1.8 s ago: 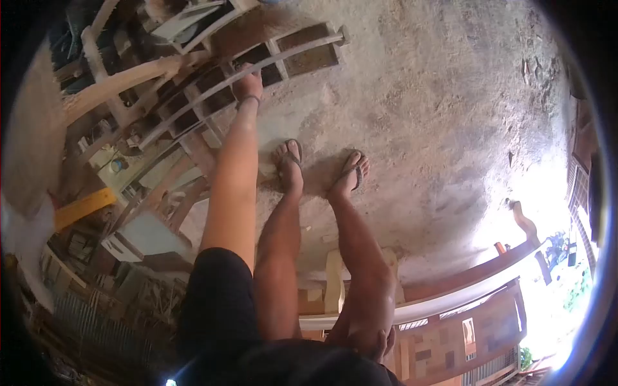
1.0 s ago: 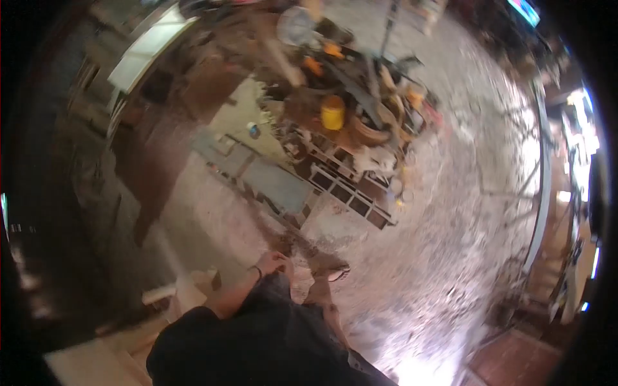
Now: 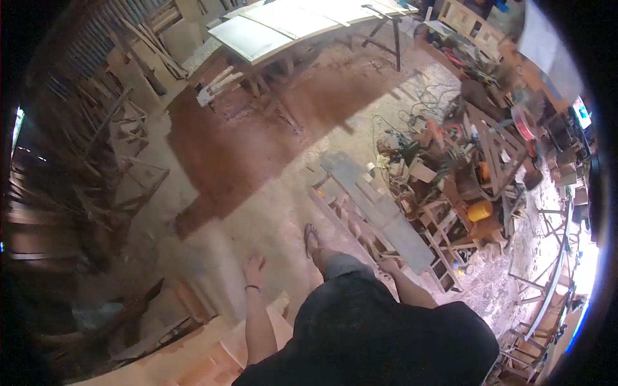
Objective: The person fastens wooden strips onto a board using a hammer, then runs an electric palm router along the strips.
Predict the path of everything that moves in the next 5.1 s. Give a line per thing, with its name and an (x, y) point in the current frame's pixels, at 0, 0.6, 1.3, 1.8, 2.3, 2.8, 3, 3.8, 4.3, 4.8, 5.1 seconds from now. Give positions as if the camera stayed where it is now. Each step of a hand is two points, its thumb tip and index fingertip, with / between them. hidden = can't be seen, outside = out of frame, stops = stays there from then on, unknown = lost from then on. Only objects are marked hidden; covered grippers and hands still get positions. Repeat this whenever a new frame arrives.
red-handled claw hammer: (374, 11) (374, 11) (374, 11) (374, 11) (374, 11) (374, 11) (374, 11) (377, 10) (392, 3) (431, 12) (422, 10)
thin metal nail: hidden hidden hidden hidden hidden hidden hidden hidden hidden (383, 2) (397, 8)
left hand: (259, 256)/(257, 254) (247, 217)/(247, 218) (268, 81)/(269, 83) (329, 43)/(329, 45) (371, 24)/(371, 26) (393, 5)/(394, 7) (388, 7)/(389, 9) outside (370, 2)/(369, 3) (383, 1)/(382, 2) (396, 6)/(395, 7)
right hand: (375, 260)/(376, 264) (297, 161)/(298, 163) (332, 124)/(331, 131) (372, 89)/(369, 92) (395, 66)/(394, 69) (413, 57)/(411, 60) (419, 48)/(418, 51) (384, 10)/(385, 14) (401, 2)/(403, 4) (424, 9)/(426, 10) (419, 7)/(420, 8)

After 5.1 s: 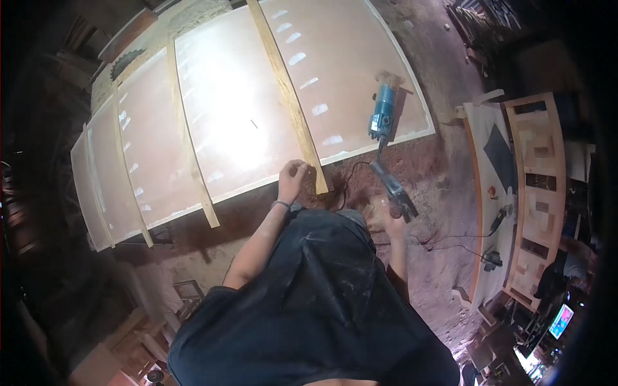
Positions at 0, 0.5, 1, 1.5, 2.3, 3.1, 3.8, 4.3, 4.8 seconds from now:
red-handled claw hammer: (395, 200) (371, 176) (365, 185) (358, 188) (345, 189) (341, 191) (354, 171) stops
left hand: (304, 164)/(304, 162) (305, 164)/(305, 162) (309, 166)/(308, 163) (310, 168)/(310, 164) (309, 173)/(311, 163) (310, 172)/(310, 165) (316, 176)/(319, 177) stops
right hand: (382, 203)/(390, 198) (359, 186)/(363, 182) (351, 190)/(357, 186) (350, 197)/(353, 194) (342, 201)/(350, 205) (338, 203)/(347, 207) (349, 184)/(357, 195) stops

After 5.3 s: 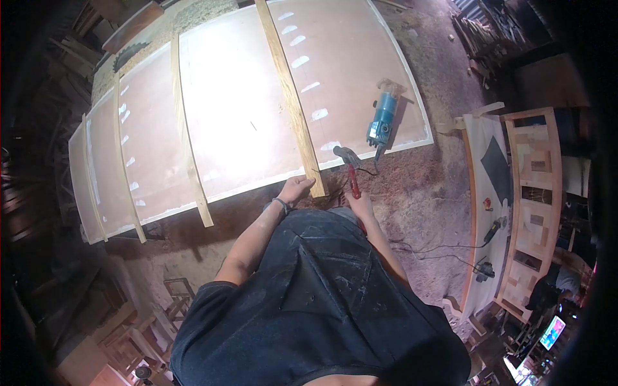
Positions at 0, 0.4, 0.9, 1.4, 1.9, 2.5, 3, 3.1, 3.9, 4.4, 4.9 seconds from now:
left hand: (314, 178)/(310, 187) (312, 176)/(314, 183) (312, 177)/(316, 180) stops

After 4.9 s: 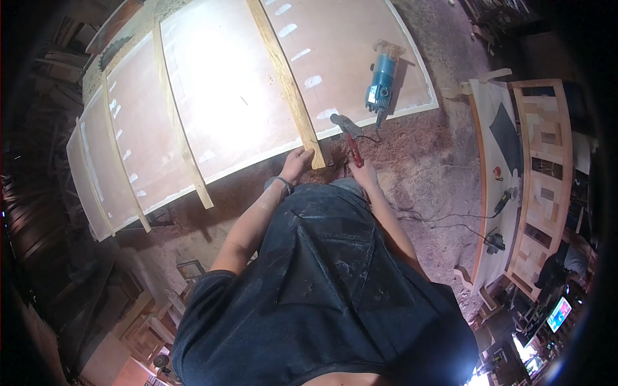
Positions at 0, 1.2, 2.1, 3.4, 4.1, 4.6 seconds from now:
red-handled claw hammer: (352, 144) (337, 162) (336, 159) (347, 107) (351, 134) (353, 130)
right hand: (350, 162)/(359, 167) (348, 179)/(353, 179) (349, 179)/(354, 178) (332, 109)/(334, 103) (334, 129)/(339, 124) (342, 129)/(344, 119)

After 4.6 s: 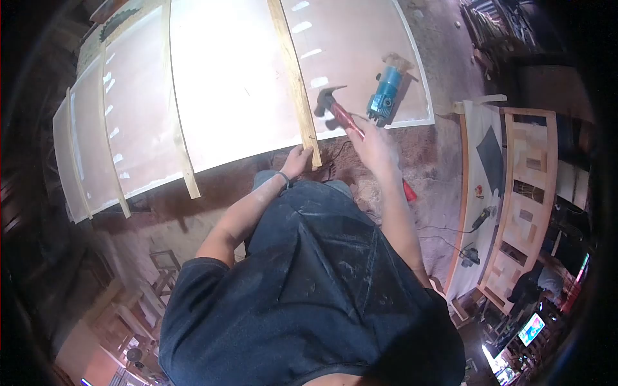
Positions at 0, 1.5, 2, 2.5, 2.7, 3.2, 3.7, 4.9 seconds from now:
red-handled claw hammer: (359, 135) (372, 161) (378, 167) (372, 168) (371, 167) (356, 166) (343, 162) (354, 157)
right hand: (350, 133)/(351, 123) (361, 165)/(364, 150) (365, 181)/(370, 170) (360, 185)/(365, 174) (359, 184)/(364, 177) (347, 177)/(352, 182) (341, 180)/(347, 183) (343, 175)/(347, 177)

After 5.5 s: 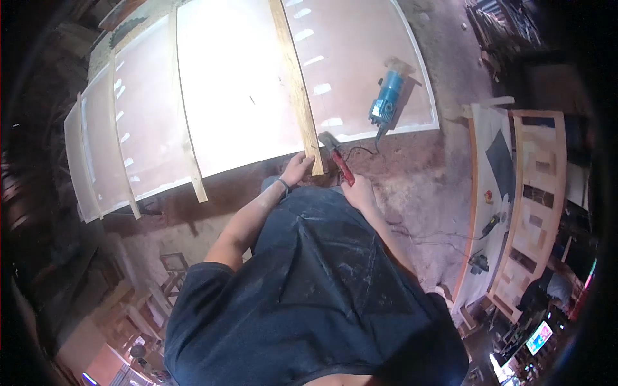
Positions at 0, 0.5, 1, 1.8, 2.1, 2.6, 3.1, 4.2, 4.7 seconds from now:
red-handled claw hammer: (340, 161) (359, 150) (344, 163) (352, 157) (356, 160) (353, 155) (339, 118) outside outside
thin metal nail: (252, 99) (252, 99) (252, 99) (252, 99) (245, 95) outside outside stops
left hand: (313, 156)/(316, 157) (301, 143)/(295, 150) (281, 27)/(262, 20) (251, 56)/(257, 53) (244, 94)/(247, 90) outside outside outside outside
right hand: (345, 182)/(349, 184) (357, 164)/(360, 161) (345, 189)/(354, 188) (345, 187)/(350, 194) (349, 189)/(353, 193) (343, 179)/(349, 193) (327, 137)/(336, 147) outside outside

